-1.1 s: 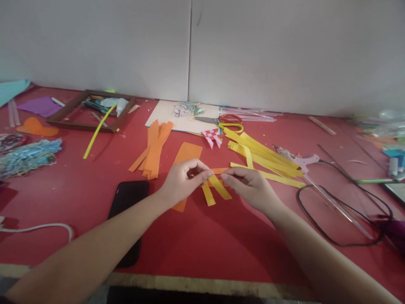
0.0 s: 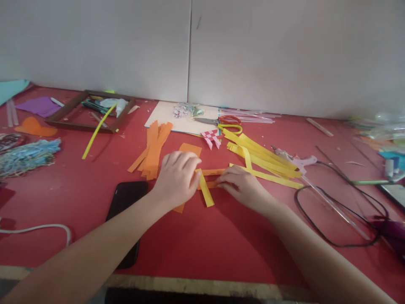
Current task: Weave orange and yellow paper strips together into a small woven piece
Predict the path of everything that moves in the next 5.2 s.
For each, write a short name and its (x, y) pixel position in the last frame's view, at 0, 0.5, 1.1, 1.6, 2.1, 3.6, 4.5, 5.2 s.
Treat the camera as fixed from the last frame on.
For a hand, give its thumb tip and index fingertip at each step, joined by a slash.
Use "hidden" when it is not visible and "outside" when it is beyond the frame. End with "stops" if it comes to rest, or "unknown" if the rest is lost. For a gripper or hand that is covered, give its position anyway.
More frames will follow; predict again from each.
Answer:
left hand: (199, 171)/(199, 162) (211, 188)/(202, 177) (211, 191)/(202, 177) (212, 193)/(203, 177) (211, 192)/(204, 173) (209, 188)/(204, 179) (193, 175)/(200, 164) (177, 165)/(182, 170)
right hand: (221, 182)/(215, 186) (221, 181)/(216, 185) (224, 179)/(219, 183) (223, 179)/(213, 173) (224, 170)/(219, 170) (213, 189)/(206, 192) (224, 179)/(215, 179) (228, 175)/(220, 175)

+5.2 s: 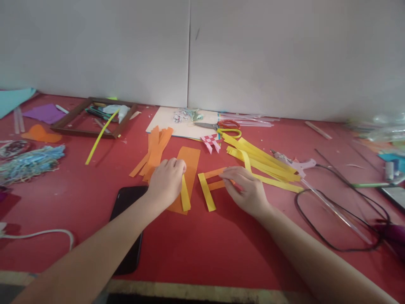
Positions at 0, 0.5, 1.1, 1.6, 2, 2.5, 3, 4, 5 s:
folded yellow paper strip: (207, 193) (210, 194) (213, 196) (213, 195) (212, 193) (208, 191) (209, 196) (211, 201) (212, 201)
folded yellow paper strip: (185, 192) (214, 208) (245, 179) (247, 173) (248, 179) stops
wide orange paper sheet: (185, 175) (185, 175) (185, 175) (185, 175) (185, 175) (172, 167) (170, 173) stops
left hand: (178, 170)/(182, 174) (208, 178)/(207, 180) (212, 187)/(213, 182) (209, 187)/(212, 176) (210, 185)/(204, 170) (195, 177)/(188, 159) (205, 188)/(206, 180) (206, 191)/(207, 185) (208, 189)/(207, 186)
right hand: (228, 179)/(219, 179) (213, 200)/(213, 202) (237, 170)/(240, 175) (244, 168)/(246, 168) (220, 187)/(213, 185) (215, 201)/(206, 198) (219, 193)/(210, 194) (223, 184)/(212, 185) (223, 170)/(221, 165)

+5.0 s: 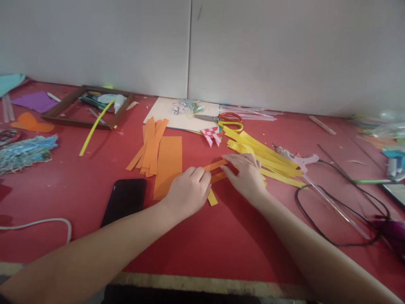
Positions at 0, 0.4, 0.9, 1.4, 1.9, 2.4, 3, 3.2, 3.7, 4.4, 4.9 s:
folded yellow paper strip: (250, 173) (250, 173) (250, 173) hidden hidden hidden hidden hidden hidden (240, 172) (231, 170)
folded orange paper strip: (217, 177) (217, 177) (219, 177) (219, 177) (218, 176) (216, 176) (215, 177) (218, 173) (220, 169) stops
left hand: (207, 183)/(206, 180) (207, 183)/(207, 178) (209, 183)/(210, 175) (208, 183)/(210, 173) (207, 183)/(211, 172) (208, 184)/(208, 177) (205, 183)/(207, 174) (201, 184)/(209, 180) (203, 183)/(212, 182) (205, 183)/(215, 175) (204, 184)/(218, 177)
right hand: (223, 165)/(221, 160) (228, 164)/(220, 162) (230, 164)/(226, 153) (227, 171)/(227, 171) (228, 170)/(226, 171) (223, 184)/(219, 185) (225, 174)/(219, 177) (223, 173)/(226, 168) (221, 175)/(225, 164) (242, 174)/(245, 176) (226, 165)/(229, 165)

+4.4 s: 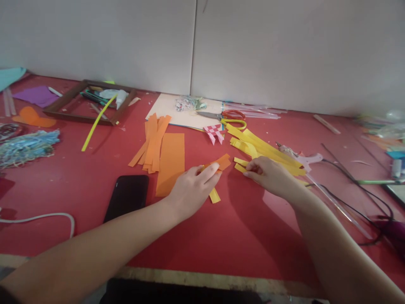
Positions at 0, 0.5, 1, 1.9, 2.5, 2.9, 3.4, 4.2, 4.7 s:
folded yellow paper strip: (243, 170) (234, 168) (221, 179) (219, 182) (220, 184) (221, 188) stops
folded orange paper strip: (223, 165) (220, 167) (221, 166) (220, 166) (221, 170) (217, 177) (221, 170) stops
left hand: (208, 181)/(218, 173) (207, 182)/(221, 175) (209, 178)/(210, 169) (208, 178)/(212, 170) (208, 178)/(211, 172) (209, 181)/(209, 175) (208, 182)/(208, 177) (205, 177)/(209, 168) (207, 181)/(208, 171)
right hand: (245, 172)/(248, 174) (229, 163)/(232, 163) (224, 172)/(227, 163) (232, 173)/(231, 169) (236, 172)/(233, 174) (221, 182)/(214, 180) (220, 186)/(218, 188) (222, 183)/(219, 182) (223, 190)/(215, 189)

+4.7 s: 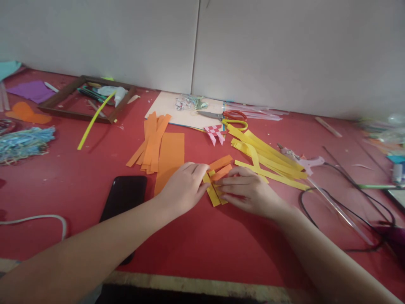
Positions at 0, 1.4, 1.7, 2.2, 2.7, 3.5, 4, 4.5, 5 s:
folded yellow paper strip: (211, 190) (215, 193) (216, 193) (216, 190) (218, 190) (212, 189) (215, 195) (213, 202) (210, 202)
folded yellow paper strip: (219, 191) (223, 187) (218, 186) (217, 185) (219, 186) (214, 183) (222, 192) (219, 201) (216, 202)
folded orange paper strip: (219, 163) (208, 169) (209, 167) (208, 168) (209, 167) (209, 167) (215, 168) (218, 171) (220, 173)
left hand: (207, 182)/(209, 173) (203, 189)/(202, 175) (203, 189)/(203, 175) (203, 187)/(205, 175) (206, 183)/(203, 184) (205, 182)/(204, 183) (204, 179)/(205, 177) (210, 184)/(205, 182) (207, 184)/(205, 179)

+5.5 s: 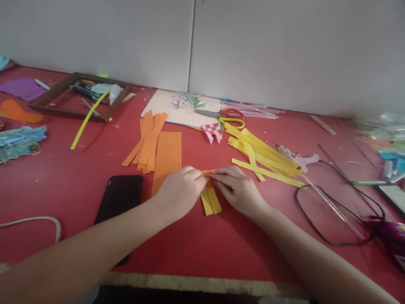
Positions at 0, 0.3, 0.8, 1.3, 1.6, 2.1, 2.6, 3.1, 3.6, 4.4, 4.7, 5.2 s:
folded orange paper strip: (210, 181) (211, 180) (211, 181) (217, 179) (219, 179) (219, 179) (218, 179) (217, 179) (212, 182) (221, 178) stops
pink checkered woven paper piece: (212, 132) (212, 132) (212, 132) (212, 132) (212, 132) (212, 132) (212, 132) (212, 132) (212, 132) (206, 122) (207, 124) (197, 155)
left hand: (203, 184)/(203, 185) (203, 190)/(205, 184) (200, 190)/(203, 184) (203, 190)/(205, 182) (204, 192)/(206, 178) (205, 192)/(206, 180) (204, 190)/(208, 183) (206, 190)/(207, 182) (206, 192)/(206, 181) (209, 177)/(211, 176) (206, 173)/(211, 173) (193, 148)/(191, 153)
right hand: (218, 179)/(208, 179) (218, 180)/(209, 178) (218, 181)/(208, 177) (216, 202)/(215, 202) (215, 204)/(212, 204) (215, 204)/(215, 208) (214, 203)/(213, 204) (217, 199)/(215, 206) (219, 187)/(208, 179) (216, 139)/(212, 130) (215, 128)/(212, 124) (220, 162)/(210, 161)

